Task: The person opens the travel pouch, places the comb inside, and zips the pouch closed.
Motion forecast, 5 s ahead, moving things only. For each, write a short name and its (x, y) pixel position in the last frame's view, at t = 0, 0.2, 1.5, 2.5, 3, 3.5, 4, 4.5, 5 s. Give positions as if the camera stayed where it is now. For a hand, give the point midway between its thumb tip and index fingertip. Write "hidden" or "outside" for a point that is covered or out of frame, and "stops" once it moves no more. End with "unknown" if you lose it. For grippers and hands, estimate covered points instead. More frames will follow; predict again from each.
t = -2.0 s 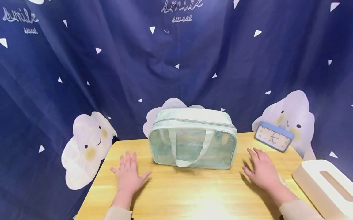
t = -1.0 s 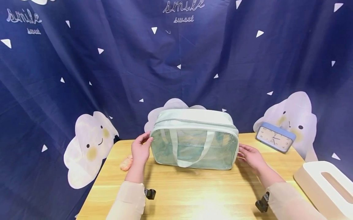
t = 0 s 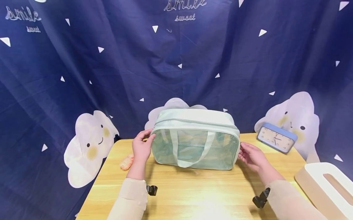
right hand: (240, 145) (242, 144) (246, 140) (242, 127) (236, 122) (227, 119) (216, 115) (207, 114) (199, 114)

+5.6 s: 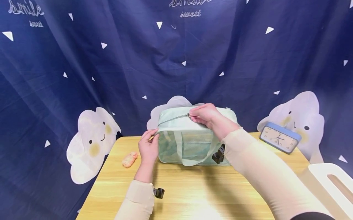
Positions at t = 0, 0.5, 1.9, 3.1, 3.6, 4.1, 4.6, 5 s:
left hand: (157, 132) (158, 132) (157, 132) (165, 122) stops
right hand: (188, 113) (177, 116) (165, 119) (195, 107) (236, 109) (264, 129) (277, 153) (281, 170)

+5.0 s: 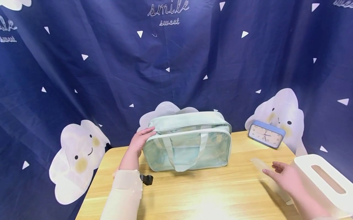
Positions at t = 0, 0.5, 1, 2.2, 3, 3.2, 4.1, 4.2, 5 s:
cream plastic comb: (272, 180) (272, 180) (272, 180) hidden (267, 175) (268, 169) (256, 125) (252, 121) (207, 109)
right hand: (270, 166) (273, 185) (280, 190) unknown

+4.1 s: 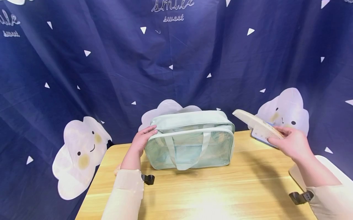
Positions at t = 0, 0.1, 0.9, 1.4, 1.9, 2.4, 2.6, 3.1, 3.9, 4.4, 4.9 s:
cream plastic comb: (260, 125) (256, 121) (211, 108) (194, 114) (190, 122) hidden hidden hidden hidden hidden hidden
right hand: (272, 134) (268, 130) (223, 112) (205, 115) (202, 118) (197, 116) (192, 115) (172, 119) (167, 133) (164, 134) (162, 133)

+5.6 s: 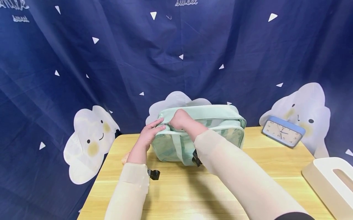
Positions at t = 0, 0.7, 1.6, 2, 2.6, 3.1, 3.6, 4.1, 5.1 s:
left hand: (163, 123) (163, 123) (162, 122) (162, 123) (163, 120) (167, 124) (160, 128) (161, 129) (164, 132)
right hand: (171, 123) (169, 124) (176, 121) (182, 119) (183, 115) (182, 115) (183, 114) (183, 114) (191, 114)

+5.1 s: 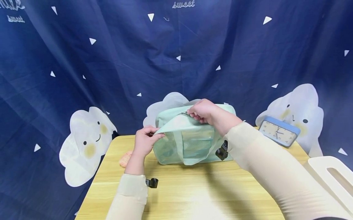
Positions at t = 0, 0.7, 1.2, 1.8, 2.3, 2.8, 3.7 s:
right hand: (188, 114) (207, 113) (220, 114) (235, 118) (244, 123) (250, 129) (250, 139)

